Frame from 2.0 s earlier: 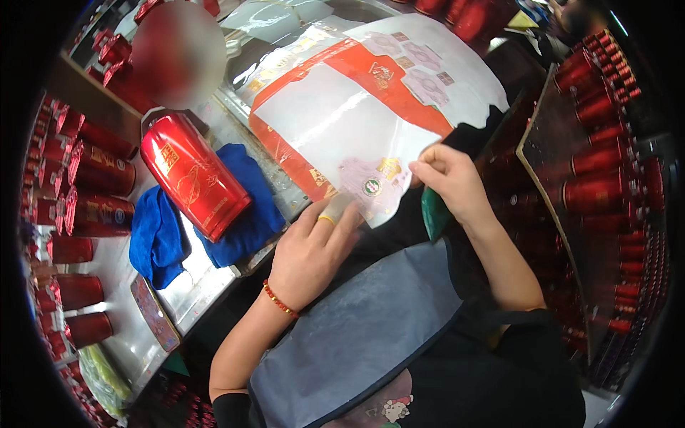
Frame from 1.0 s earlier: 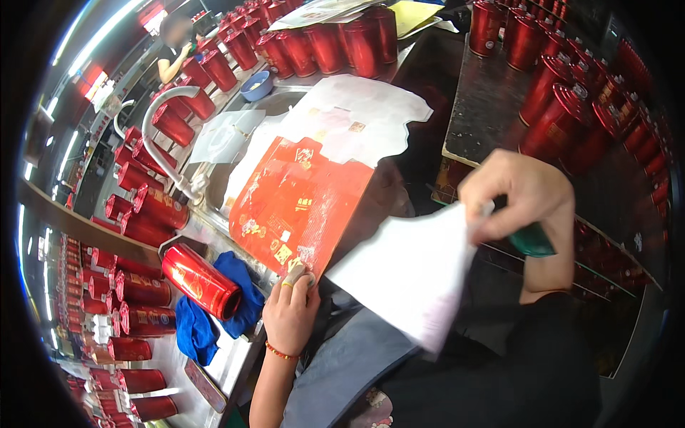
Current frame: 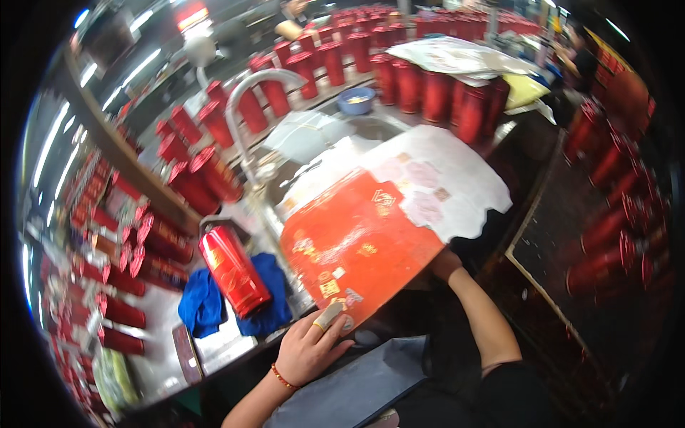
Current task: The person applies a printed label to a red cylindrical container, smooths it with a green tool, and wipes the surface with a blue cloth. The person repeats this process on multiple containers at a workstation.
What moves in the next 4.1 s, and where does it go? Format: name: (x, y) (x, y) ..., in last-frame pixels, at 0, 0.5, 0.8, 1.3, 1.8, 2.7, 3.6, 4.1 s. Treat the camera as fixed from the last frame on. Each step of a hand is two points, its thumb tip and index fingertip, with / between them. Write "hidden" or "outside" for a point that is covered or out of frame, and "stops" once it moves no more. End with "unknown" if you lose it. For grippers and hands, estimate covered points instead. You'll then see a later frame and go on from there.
green plastic squeegee: (414, 240) (388, 161) (348, 159) (357, 161) (360, 165) (353, 147) (341, 104) (404, 170)
pink and gold decal sheet: (321, 173) (321, 173) (321, 173) (347, 198) (348, 195) (322, 185) (278, 150) (331, 212)
left hand: (346, 344)/(343, 320) (271, 362)/(263, 351) (264, 367)/(256, 358) (258, 368)/(250, 360) (256, 365)/(249, 356) (262, 364)/(254, 354) (271, 230)/(272, 223) (277, 212)/(280, 213)
right hand: (425, 263)/(423, 252) (352, 166)/(347, 163) (334, 178)/(322, 171) (356, 182)/(353, 180) (360, 184)/(359, 177) (332, 159)/(337, 156) (300, 108)/(300, 104) (362, 184)/(373, 187)

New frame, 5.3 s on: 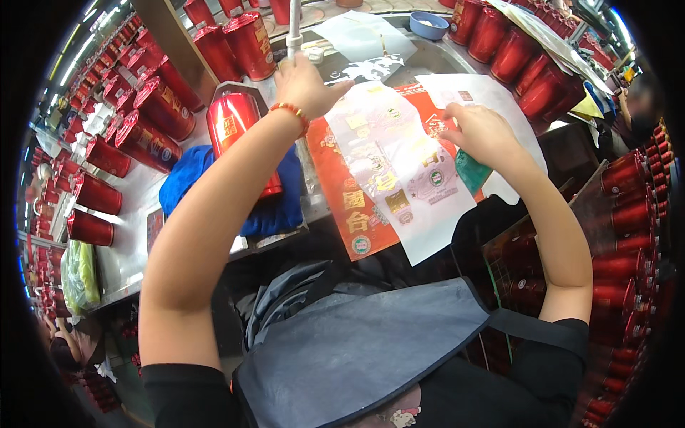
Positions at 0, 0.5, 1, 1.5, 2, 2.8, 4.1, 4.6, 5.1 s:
green plastic squeegee: (471, 171) (426, 224) (441, 214) (446, 220) (444, 218) (459, 214) (494, 267) (472, 262) (411, 91)
pink and gold decal sheet: (398, 166) (389, 163) (396, 167) (395, 167) (393, 166) (398, 167) (419, 175) stops
left hand: (350, 89)/(311, 77) (380, 227)/(379, 187) (384, 236)/(381, 193) (386, 237)/(382, 194) (388, 234)/(383, 191) (388, 235)/(383, 191) (282, 271)/(272, 237) (238, 263)/(230, 242) (239, 284)/(230, 262)
right hand: (436, 137)/(441, 127) (396, 184)/(384, 163) (413, 173)/(404, 149) (421, 178)/(415, 154) (419, 176)/(408, 155) (430, 171)/(436, 166) (481, 223)/(484, 222) (453, 215)/(450, 192) (382, 90)/(382, 90)

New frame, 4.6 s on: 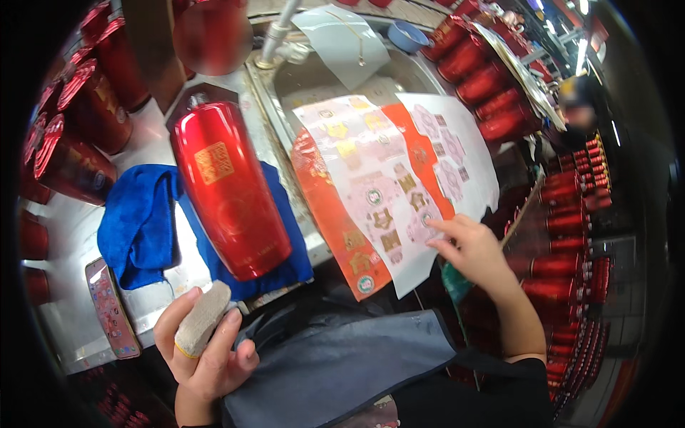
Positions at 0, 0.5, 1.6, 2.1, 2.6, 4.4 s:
green plastic squeegee: (455, 281) (379, 105) hidden hidden (384, 116) (451, 43)
left hand: (253, 337)/(232, 312) (230, 342)/(208, 317) (244, 335)/(220, 312) (240, 333)/(220, 310) (244, 329)/(219, 305) (391, 127)/(369, 113)
right hand: (435, 240)/(431, 219) (349, 99)/(346, 98) (356, 122)/(351, 119) (358, 133)/(358, 130) (360, 125)/(363, 119) (412, 19)/(416, 31)

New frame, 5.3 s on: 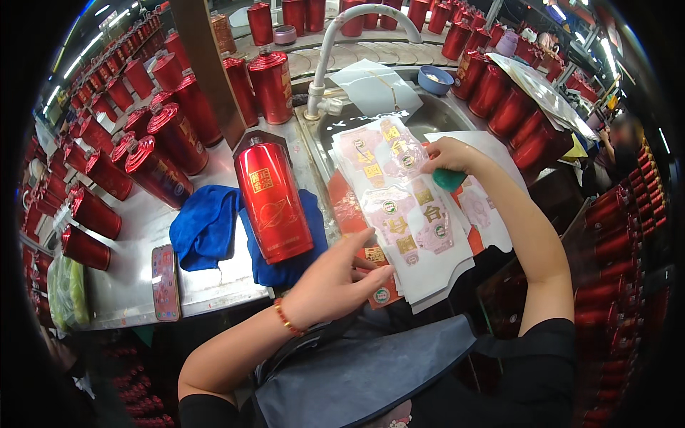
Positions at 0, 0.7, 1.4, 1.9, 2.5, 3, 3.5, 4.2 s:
green plastic squeegee: (448, 179) (457, 169) (453, 122) (473, 142) (524, 133) (607, 108) (628, 144) (515, 185)
gold-striped decal sheet: hidden hidden hidden (537, 87) (542, 89) (602, 66) (554, 16) (390, 101)
left hand: (390, 270)/(375, 234) (263, 268)/(261, 244) (306, 259)/(281, 200) (289, 268)/(238, 217) (273, 286)/(233, 240) (250, 291)/(213, 255) (526, 171)/(514, 33) (316, 91)/(342, 78)
right hand: (422, 172)/(426, 167) (429, 161)/(434, 149) (428, 108)/(435, 114) (458, 121)/(463, 124) (522, 102)/(529, 98) (623, 75)/(624, 91) unknown

